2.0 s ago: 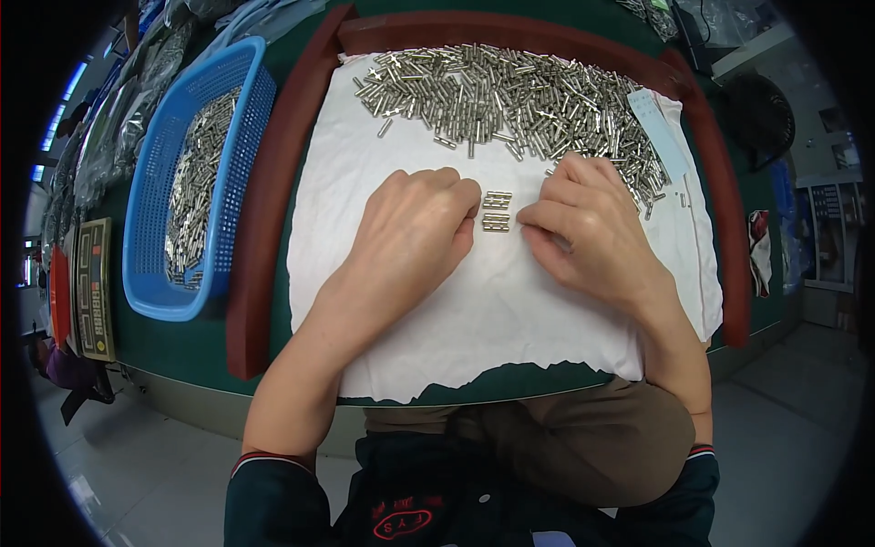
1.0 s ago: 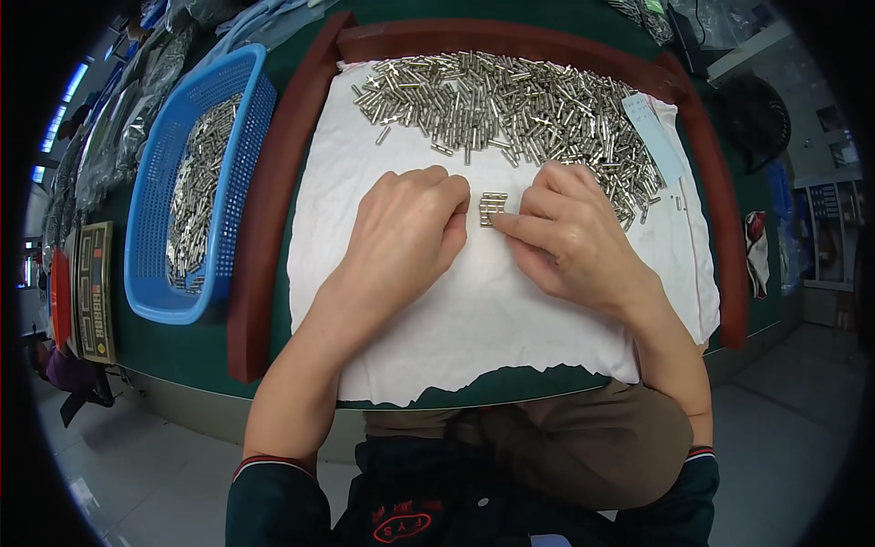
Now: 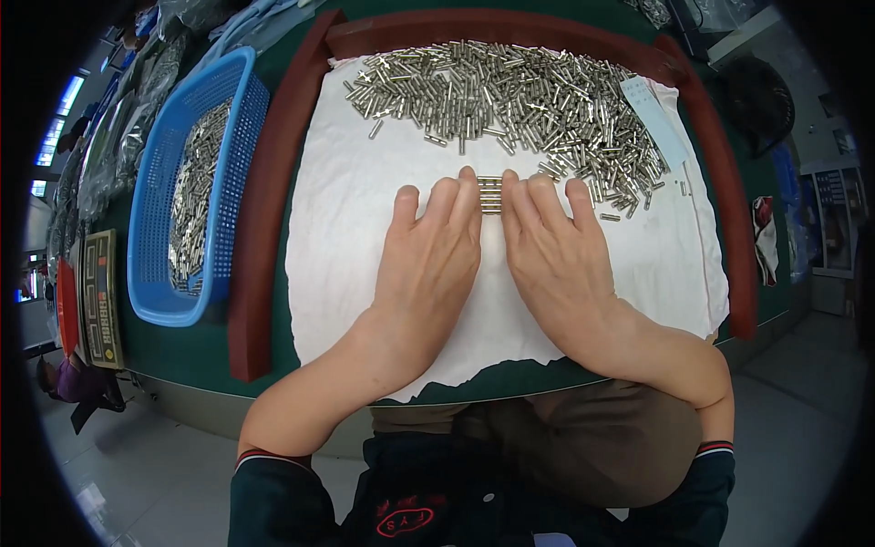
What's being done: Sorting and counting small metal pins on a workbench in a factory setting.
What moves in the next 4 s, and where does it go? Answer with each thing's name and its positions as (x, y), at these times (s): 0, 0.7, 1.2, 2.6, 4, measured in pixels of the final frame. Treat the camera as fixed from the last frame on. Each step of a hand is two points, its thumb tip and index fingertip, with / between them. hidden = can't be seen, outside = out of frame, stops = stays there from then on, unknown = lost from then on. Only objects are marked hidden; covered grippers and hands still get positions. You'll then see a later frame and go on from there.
left hand: (441, 241)/(455, 192) (431, 238)/(463, 175) (435, 249)/(463, 189) (463, 224)/(469, 200) (449, 195)/(459, 187)
right hand: (531, 231)/(512, 176) (531, 225)/(510, 176) (532, 237)/(510, 193) (538, 170)/(520, 140) (528, 164)/(520, 138)

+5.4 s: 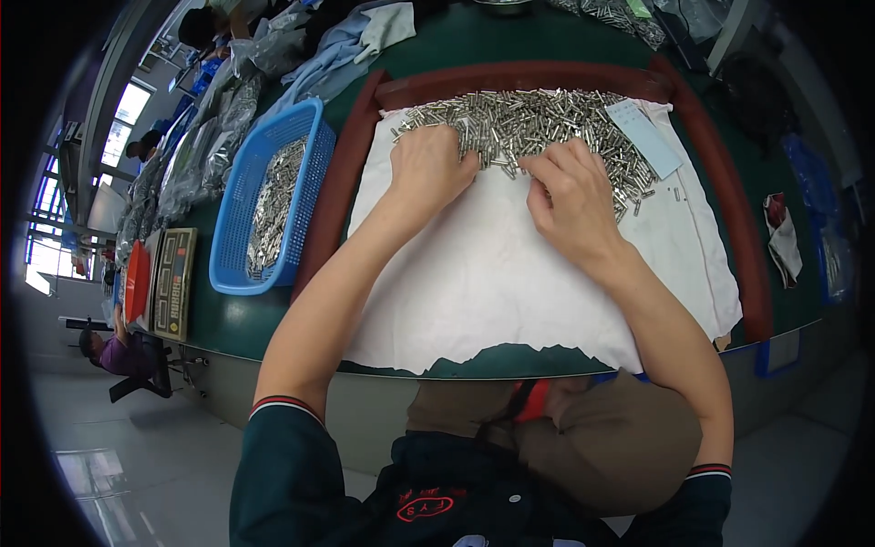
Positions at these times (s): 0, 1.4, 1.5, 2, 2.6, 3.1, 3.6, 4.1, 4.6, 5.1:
small bunch of metal pins: hidden (495, 223) (492, 221) (494, 222) (494, 233) (493, 232) (495, 242) (495, 240) (492, 225) (493, 226)
left hand: (467, 156)/(441, 162) (482, 232)/(481, 219) (484, 240)/(481, 222) (478, 240)/(467, 230) (469, 234)/(482, 217) (470, 237)/(483, 220) (468, 239)/(483, 227) (461, 231)/(474, 219) (461, 225)/(478, 212) (461, 223)/(475, 210)
right hand: (534, 187)/(520, 169) (507, 204)/(490, 196) (503, 206)/(486, 199) (518, 221)/(515, 218) (516, 230)/(515, 224) (520, 223)/(516, 219) (519, 226)/(519, 225) (500, 254)/(523, 235) (500, 220)/(517, 215) (516, 219)/(506, 211)

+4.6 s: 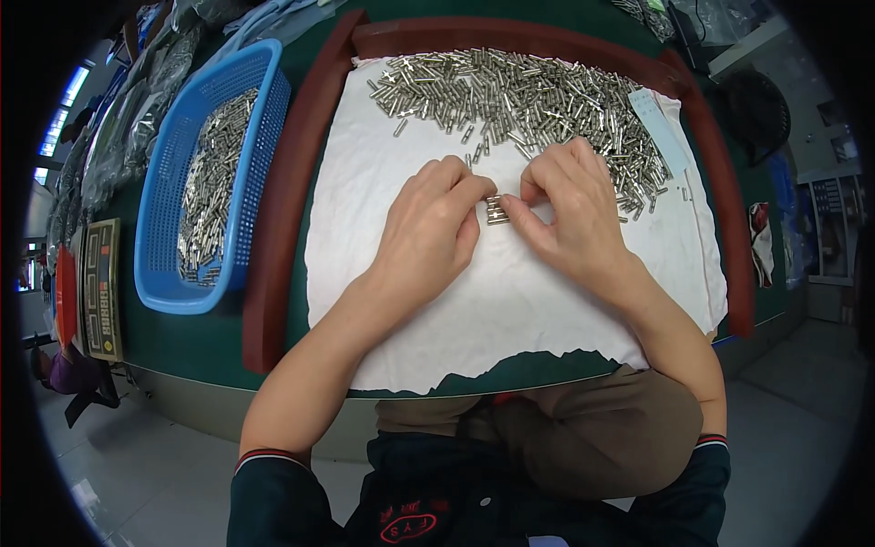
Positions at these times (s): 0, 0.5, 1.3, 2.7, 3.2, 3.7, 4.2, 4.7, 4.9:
small bunch of metal pins: (498, 209) (499, 210) (502, 223) (491, 221) (481, 221) (483, 221) (486, 214) (490, 222) (490, 221)
left hand: (461, 207)/(483, 192) (459, 205)/(479, 190) (460, 206)/(473, 201) (479, 240)/(483, 204) (467, 239)/(479, 205) (473, 236)/(485, 206) (469, 221)/(474, 212) (466, 226)/(471, 221) (459, 226)/(467, 220)
right hand: (507, 204)/(531, 200) (527, 204)/(517, 195) (530, 220)/(515, 216) (540, 176)/(543, 178) (536, 171)/(539, 175) (533, 171)/(530, 170) (534, 169)/(530, 168) stops

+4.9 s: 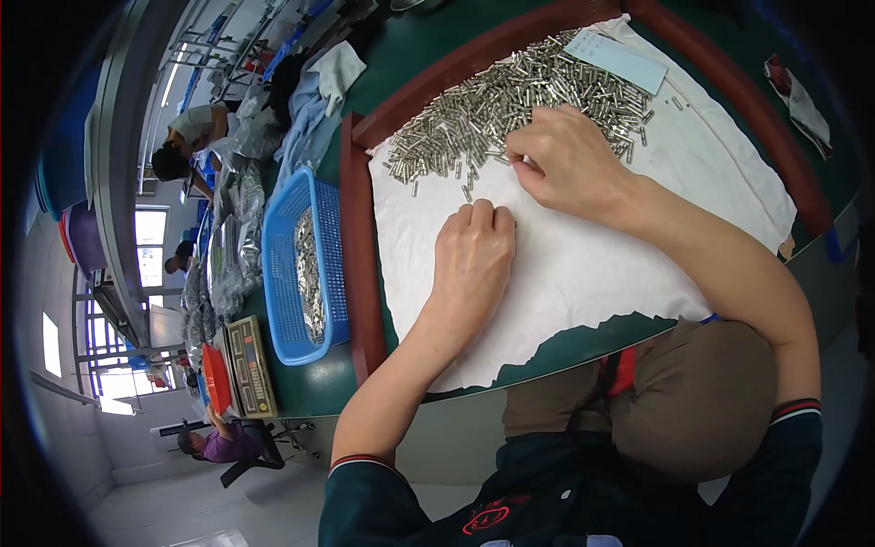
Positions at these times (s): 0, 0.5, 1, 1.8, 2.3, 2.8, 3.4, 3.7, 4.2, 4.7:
small bunch of metal pins: (515, 224) (515, 222) (288, 246) hidden hidden hidden hidden hidden hidden hidden
small bunch of metal pins: hidden hidden hidden hidden (490, 175) (505, 221) (512, 226) (511, 234) (509, 225) (511, 225)
left hand: (489, 240)/(491, 233) (494, 229)/(494, 220) (290, 251)/(282, 241) (482, 181)/(464, 175) (472, 189)/(470, 180) (484, 230)/(487, 212) (477, 227)/(478, 214) (484, 218)/(480, 209) (485, 244)/(479, 237) (478, 218)/(476, 207)
right hand: (521, 162)/(519, 161) (520, 162)/(521, 162) (524, 163)/(524, 166) (482, 138)/(477, 148) (499, 165)/(492, 164) (526, 227)/(524, 218) (524, 233)/(512, 215) (521, 244)/(515, 229) (535, 218)/(529, 216) (525, 209)/(518, 203)

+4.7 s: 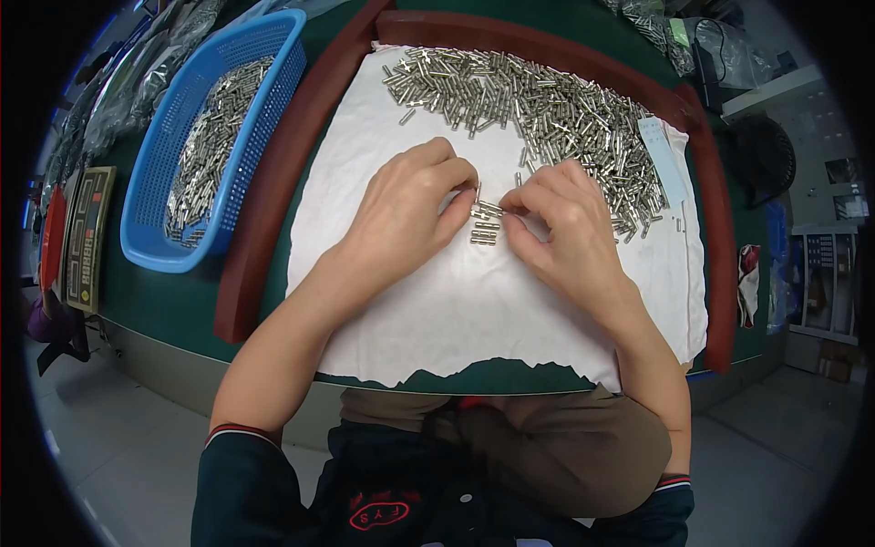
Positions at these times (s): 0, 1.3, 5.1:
left hand: (455, 196)/(459, 184) (454, 206)/(472, 190) (441, 219)/(437, 208)
right hand: (510, 219)/(509, 210) (510, 235)/(511, 233) (522, 275)/(495, 265)

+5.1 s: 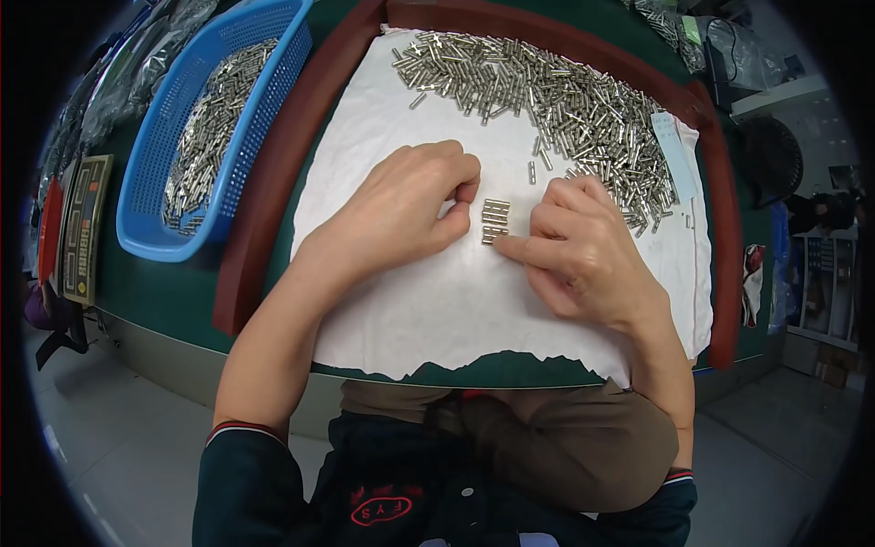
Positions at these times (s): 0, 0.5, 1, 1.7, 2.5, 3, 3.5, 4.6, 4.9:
small bunch of metal pins: (495, 222) (495, 215) (495, 210) (497, 197) (495, 206) (495, 202) (493, 206) hidden hidden
left hand: (451, 206)/(447, 194) (451, 206)/(447, 195) (451, 206)/(447, 194) (452, 205)/(448, 193) (451, 206)/(446, 194) (455, 198)/(481, 173) (470, 225)/(480, 180) (472, 210)/(474, 198) (471, 212)/(472, 202)
right hand: (532, 266)/(507, 255) (534, 247)/(500, 231) (530, 254)/(500, 234) (532, 227)/(509, 193) (534, 225)/(510, 192) (532, 214)/(512, 183) (507, 236)/(510, 188) (506, 210)/(512, 206) (504, 212)/(511, 205)

